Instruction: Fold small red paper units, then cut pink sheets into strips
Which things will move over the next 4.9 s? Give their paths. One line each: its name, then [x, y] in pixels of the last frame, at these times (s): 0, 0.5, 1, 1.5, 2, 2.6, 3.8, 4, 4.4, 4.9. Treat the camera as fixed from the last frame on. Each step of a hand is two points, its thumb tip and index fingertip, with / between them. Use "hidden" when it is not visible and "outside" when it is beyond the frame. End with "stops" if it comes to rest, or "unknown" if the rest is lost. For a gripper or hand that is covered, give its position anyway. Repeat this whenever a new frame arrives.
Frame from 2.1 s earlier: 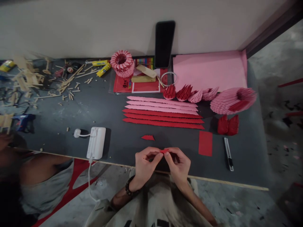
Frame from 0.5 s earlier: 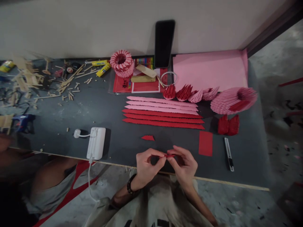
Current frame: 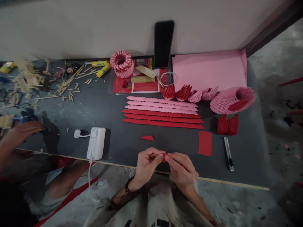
small folded red paper unit: [165, 156] [164, 157] [166, 156] [168, 150] [165, 154] [166, 156] hidden hidden hidden hidden
short stack of nested red paper units: [148, 137] [148, 137] [148, 137] [156, 147] [159, 154] [160, 155] [162, 155] [161, 153] [162, 156] [155, 140]
left hand: [164, 155]/[165, 155] [164, 156]/[162, 157] [161, 155]/[165, 154] [153, 145]/[157, 145] [158, 153]/[162, 154] [160, 154]/[163, 154] [160, 158]/[166, 151] [160, 155]/[164, 149] [161, 155]/[166, 150] [151, 143]/[157, 135]
right hand: [170, 159]/[166, 158] [167, 156]/[166, 157] [170, 156]/[164, 149] [168, 150]/[166, 149] [168, 155]/[165, 155] [170, 156]/[166, 156] [166, 155]/[163, 155] [167, 154]/[164, 154] [165, 153]/[164, 156] [202, 151]/[210, 143]

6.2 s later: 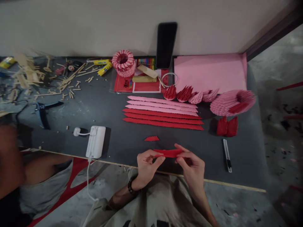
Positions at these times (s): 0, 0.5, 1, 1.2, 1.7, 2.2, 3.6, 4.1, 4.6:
small red paper rectangle: [169, 153] [167, 152] [167, 153] [167, 154] [170, 152] [157, 149] [164, 155] [163, 154] [165, 151]
left hand: [164, 156]/[162, 157] [162, 153]/[155, 157] [163, 152]/[159, 146] [163, 152]/[162, 152] [162, 153]/[162, 156] [151, 151]/[149, 156] [161, 155]/[157, 155] [160, 153]/[155, 154] [163, 155]/[161, 154]

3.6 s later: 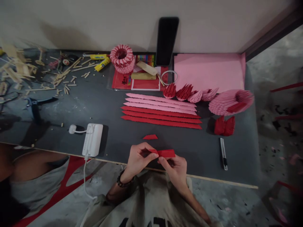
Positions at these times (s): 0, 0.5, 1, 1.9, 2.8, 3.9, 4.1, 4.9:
left hand: [159, 154]/[155, 153] [159, 151]/[153, 153] [162, 153]/[160, 152] [164, 155]/[160, 159] [161, 154]/[162, 155] [163, 152]/[164, 152] [161, 148]/[160, 151] [162, 148]/[163, 148]
right hand: [159, 158]/[159, 160] [160, 157]/[159, 162] [161, 153]/[161, 157] [166, 153]/[166, 153] [164, 152]/[166, 148] [169, 157]/[166, 145] [164, 153]/[165, 148] [166, 150]/[165, 150]

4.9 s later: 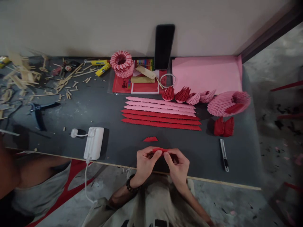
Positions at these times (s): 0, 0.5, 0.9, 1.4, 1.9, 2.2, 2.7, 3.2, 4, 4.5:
left hand: [162, 150]/[163, 150] [161, 149]/[162, 152] [163, 151]/[162, 153] [164, 153]/[164, 153] [164, 152]/[164, 156] [162, 152]/[162, 159] [165, 157]/[164, 157] [164, 156]/[164, 157] [161, 150]/[162, 151] [162, 152]/[163, 153]
right hand: [166, 152]/[165, 153] [167, 156]/[164, 155] [166, 157]/[162, 157] [166, 153]/[166, 155] [166, 152]/[165, 152] [166, 157]/[163, 158] [165, 159]/[164, 155] [166, 157]/[166, 158] [166, 155]/[164, 153] [167, 158]/[164, 155]

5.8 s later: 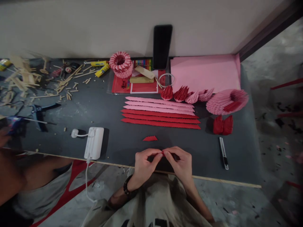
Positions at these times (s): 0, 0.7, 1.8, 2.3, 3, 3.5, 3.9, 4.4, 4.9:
small red paper rectangle: [162, 153] [162, 152] [161, 151] [159, 151] [162, 153] [162, 152] [160, 154] [165, 156] [165, 147]
left hand: [161, 154]/[163, 154] [160, 152]/[162, 153] [161, 152]/[162, 153] [158, 151]/[159, 154] [160, 154]/[159, 154] [161, 153]/[160, 153] [161, 155]/[161, 154] [162, 156]/[165, 155] [155, 146]/[160, 141]
right hand: [165, 152]/[163, 152] [164, 151]/[163, 153] [164, 151]/[164, 152] [162, 152]/[161, 152] [164, 155]/[164, 154] [165, 153]/[163, 152] [166, 159]/[161, 158] [168, 153]/[166, 157] [170, 151]/[164, 147]

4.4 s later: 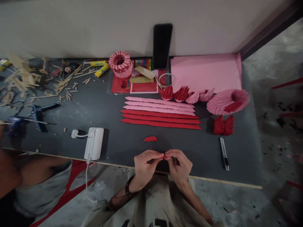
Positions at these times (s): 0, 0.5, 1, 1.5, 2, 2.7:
short stack of nested red paper units: [151, 139] [150, 139] [158, 152] [158, 155] stops
small red paper rectangle: [165, 157] [165, 147] [166, 153] [165, 156] [164, 158] hidden
left hand: [162, 157]/[165, 156] [155, 147]/[161, 141] [156, 150]/[161, 150] [158, 154]/[162, 154] [157, 157]/[163, 156] [158, 158]/[164, 150]
right hand: [168, 153]/[166, 157] [170, 152]/[165, 148] [166, 154]/[165, 152] [165, 156]/[164, 156] [167, 157]/[161, 157] [166, 155]/[164, 154]

